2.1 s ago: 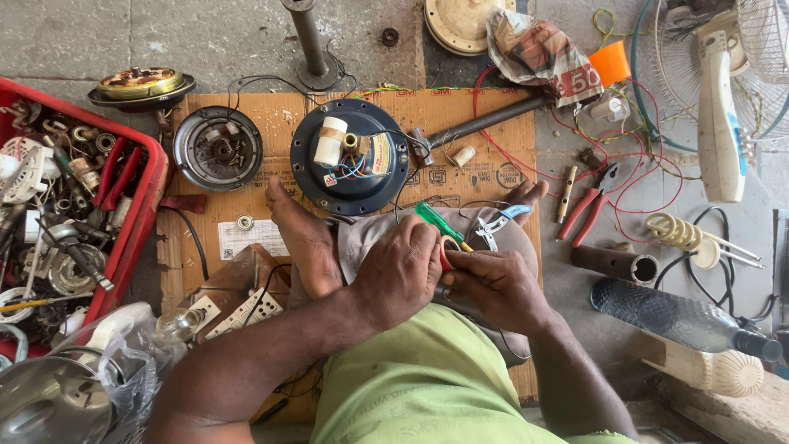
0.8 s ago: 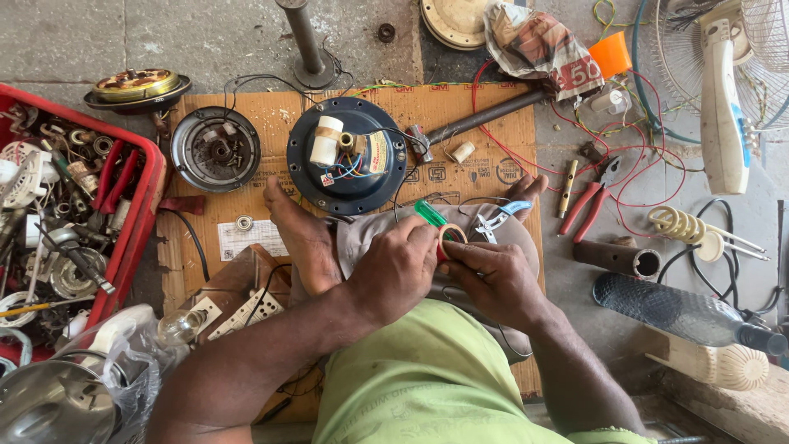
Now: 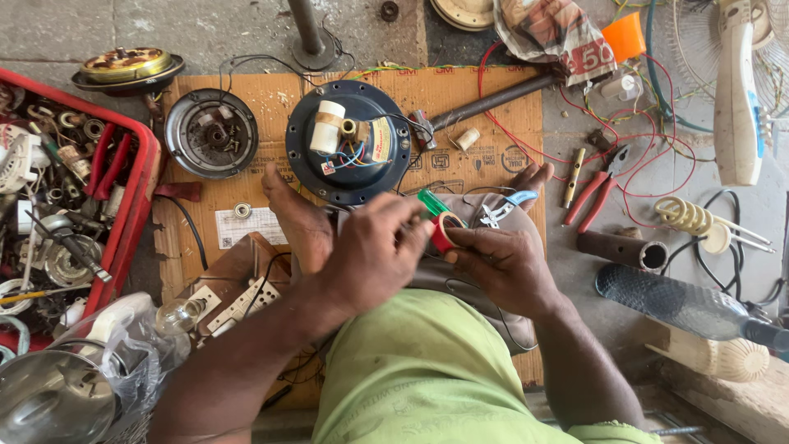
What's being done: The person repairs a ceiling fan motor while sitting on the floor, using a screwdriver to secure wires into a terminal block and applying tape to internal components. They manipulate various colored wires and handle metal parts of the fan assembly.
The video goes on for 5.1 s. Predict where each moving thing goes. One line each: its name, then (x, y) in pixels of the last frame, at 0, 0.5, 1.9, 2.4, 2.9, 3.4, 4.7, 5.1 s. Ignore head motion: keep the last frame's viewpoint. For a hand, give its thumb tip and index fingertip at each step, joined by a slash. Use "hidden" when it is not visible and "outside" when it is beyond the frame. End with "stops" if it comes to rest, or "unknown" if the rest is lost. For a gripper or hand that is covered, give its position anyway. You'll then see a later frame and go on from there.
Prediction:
red tape roll: (448, 232) (439, 264) (427, 115) (427, 110) (405, 149) (401, 162) (403, 136) (406, 165)
left hand: (422, 220)/(419, 213) (404, 248)/(405, 250) (387, 162)/(392, 155) (385, 160)/(389, 151) (386, 163)/(389, 152) (389, 163)/(392, 144) (387, 162)/(385, 145) (383, 156)/(383, 149)
right hand: (454, 258)/(445, 230) (471, 275)/(455, 252) (415, 164)/(413, 152) (408, 151)/(408, 143) (411, 175)/(416, 156) (406, 181)/(400, 161) (411, 181)/(430, 106) (407, 185)/(422, 128)

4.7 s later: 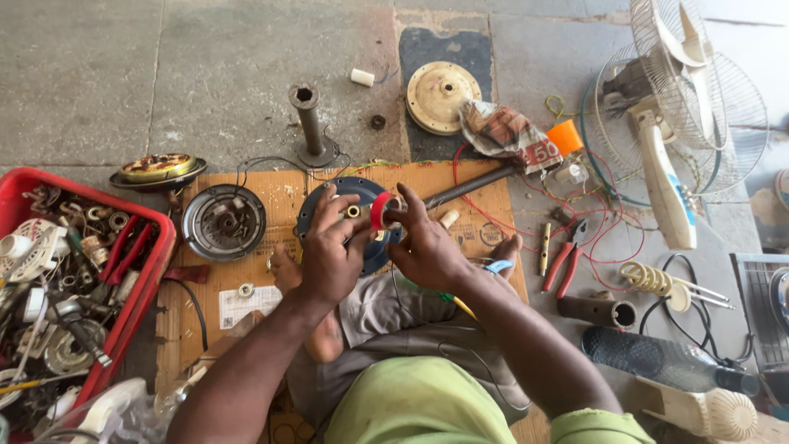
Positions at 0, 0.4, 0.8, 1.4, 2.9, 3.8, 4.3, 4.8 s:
red tape roll: (383, 211) (388, 235) (387, 236) (384, 222) (378, 197) (392, 221) (395, 214) (391, 223)
left hand: (371, 232)/(369, 218) (368, 227)/(367, 221) (368, 219)/(365, 216) (365, 224)/(369, 216) (370, 220)/(371, 216) (371, 215)/(368, 212) stops
right hand: (393, 247)/(404, 187) (390, 251)/(399, 204) (390, 256)/(399, 215) (388, 245)/(394, 205) (394, 225)/(412, 158) (390, 237)/(397, 204) (408, 238)/(411, 180) (393, 246)/(405, 206)

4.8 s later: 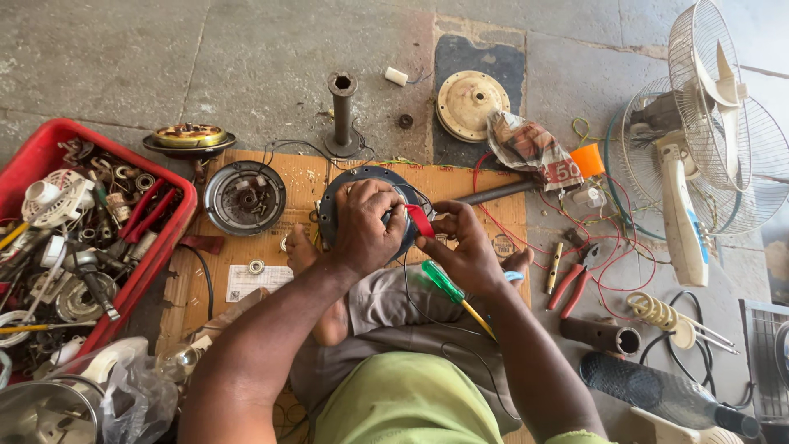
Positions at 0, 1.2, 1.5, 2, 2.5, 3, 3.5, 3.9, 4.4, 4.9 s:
red tape roll: (420, 222) (426, 218) (432, 215) hidden hidden hidden (559, 314) (612, 352) (587, 360) (557, 368)
dark blue ceiling fan motor: (367, 213) (367, 213) (367, 213) (367, 213) (367, 213) (367, 213) (367, 213) (367, 213) (367, 213) (385, 216)
left hand: (401, 208)/(400, 204) (414, 204)/(410, 201) (412, 209)/(409, 205) (404, 204)/(405, 199) (397, 198)/(397, 194) (396, 183)/(393, 188) (408, 202)/(406, 198) (412, 204)/(397, 199) (417, 201)/(403, 192) (380, 222)/(398, 186)
right hand: (420, 244)/(436, 208) (421, 239)/(439, 202) (414, 233)/(412, 199) (408, 217)/(402, 198) (403, 206)/(407, 201) (382, 337)/(386, 309) (581, 301)/(557, 290) (611, 359)/(607, 347) (554, 370)/(566, 368) (582, 291)/(587, 280)

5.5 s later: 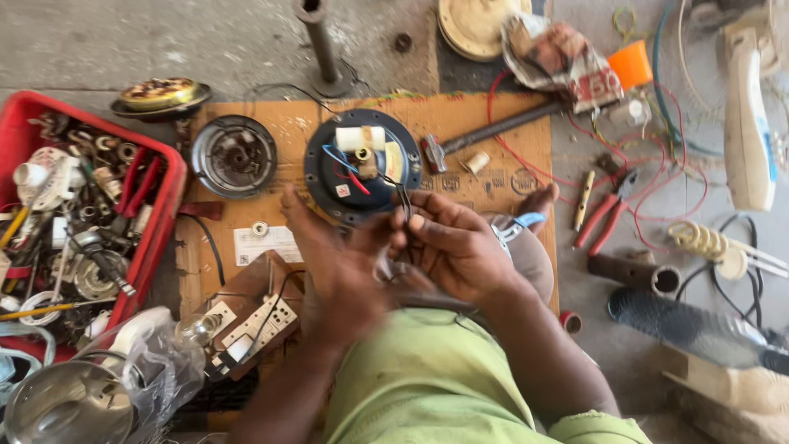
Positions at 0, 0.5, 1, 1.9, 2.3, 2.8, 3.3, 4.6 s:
pair of black lead wires: (404, 222) (323, 314) (260, 314) (256, 254) (254, 247) (251, 248) (371, 214) (413, 228)
left hand: (377, 245)/(373, 232) (214, 387)/(223, 348) unknown
right hand: (421, 221)/(404, 206) (440, 216)/(430, 216) (445, 207)/(435, 197) (349, 292)/(356, 303) (394, 301)/(397, 311) (395, 307)/(397, 306) (420, 233)/(409, 207) (475, 217)/(469, 208)

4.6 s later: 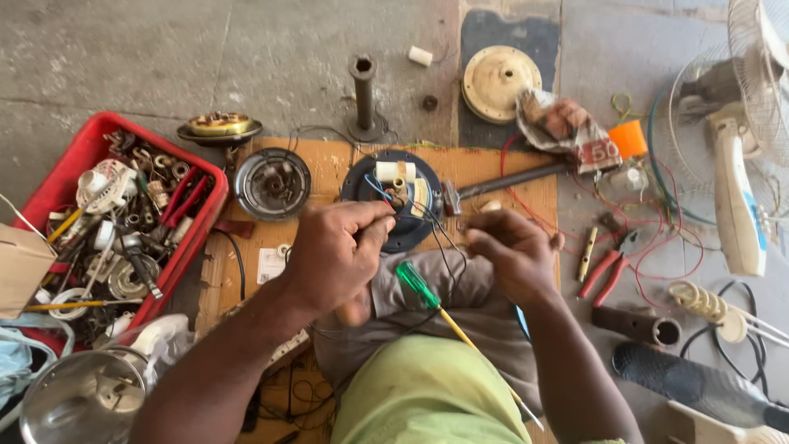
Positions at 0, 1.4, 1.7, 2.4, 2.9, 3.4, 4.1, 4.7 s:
dark blue ceiling fan motor: (391, 199) (391, 199) (391, 199) (391, 199) (391, 199) (391, 199) (375, 225) (379, 212)
pair of black lead wires: (434, 228) (402, 259) (402, 253) (409, 292) (413, 335) (350, 325) (357, 350) (348, 349)
small yellow screwdriver: hidden hidden hidden hidden (621, 313) (421, 179) (387, 195) (393, 194)
left hand: (390, 221)/(393, 211) (405, 267)/(417, 262) (387, 261)/(390, 260) (265, 291)/(265, 280) (281, 312)/(281, 297) (287, 323)/(295, 309) (259, 346)/(260, 340) (226, 371)/(222, 366)
right hand: (483, 236)/(478, 228) (412, 255)/(421, 256) (443, 256)/(452, 245) (526, 367)/(535, 371) (616, 288)/(613, 283) (444, 189)/(429, 173) (399, 170)/(380, 183) (398, 183)/(388, 180)

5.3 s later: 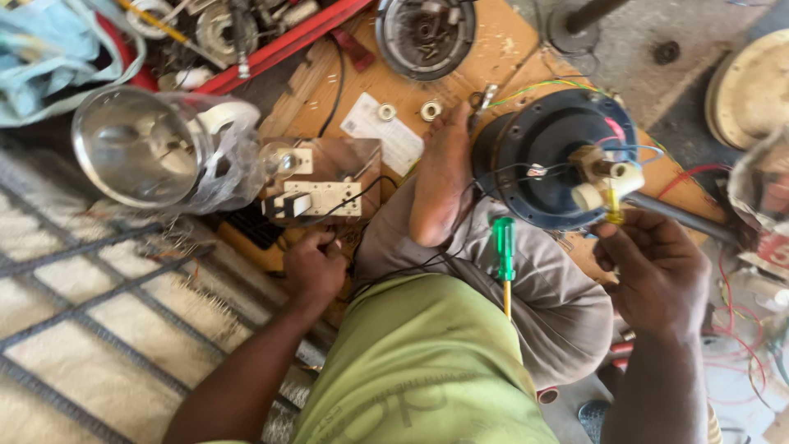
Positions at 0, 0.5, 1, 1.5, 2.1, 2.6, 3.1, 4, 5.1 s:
dark blue ceiling fan motor: (565, 159) (562, 158) (561, 160) (561, 158) (566, 159) (569, 159) (568, 159) (575, 179) (622, 183)
pair of black lead wires: (413, 265) (407, 270) (417, 269) (416, 268) (419, 268) (419, 266) (420, 266) (425, 264) (444, 258)
small yellow screwdriver: (613, 203) (611, 209) (608, 211) (607, 211) (611, 212) (616, 211) (618, 208) (624, 231) (684, 231)
left hand: (337, 240)/(331, 236) (322, 222)/(317, 219) (325, 221)/(323, 219) (342, 219)/(338, 213) (343, 227)/(345, 217) (339, 230)/(343, 223) (340, 222)/(340, 224) (344, 216)/(342, 209) (345, 213)/(343, 210)
right hand: (609, 230)/(617, 220) (608, 228)/(606, 220) (606, 231)/(605, 219) (603, 231)/(602, 221) (607, 231)/(608, 220) (610, 230)/(611, 218) (617, 227)/(605, 224) (581, 258)/(609, 268) (637, 265)/(657, 263)

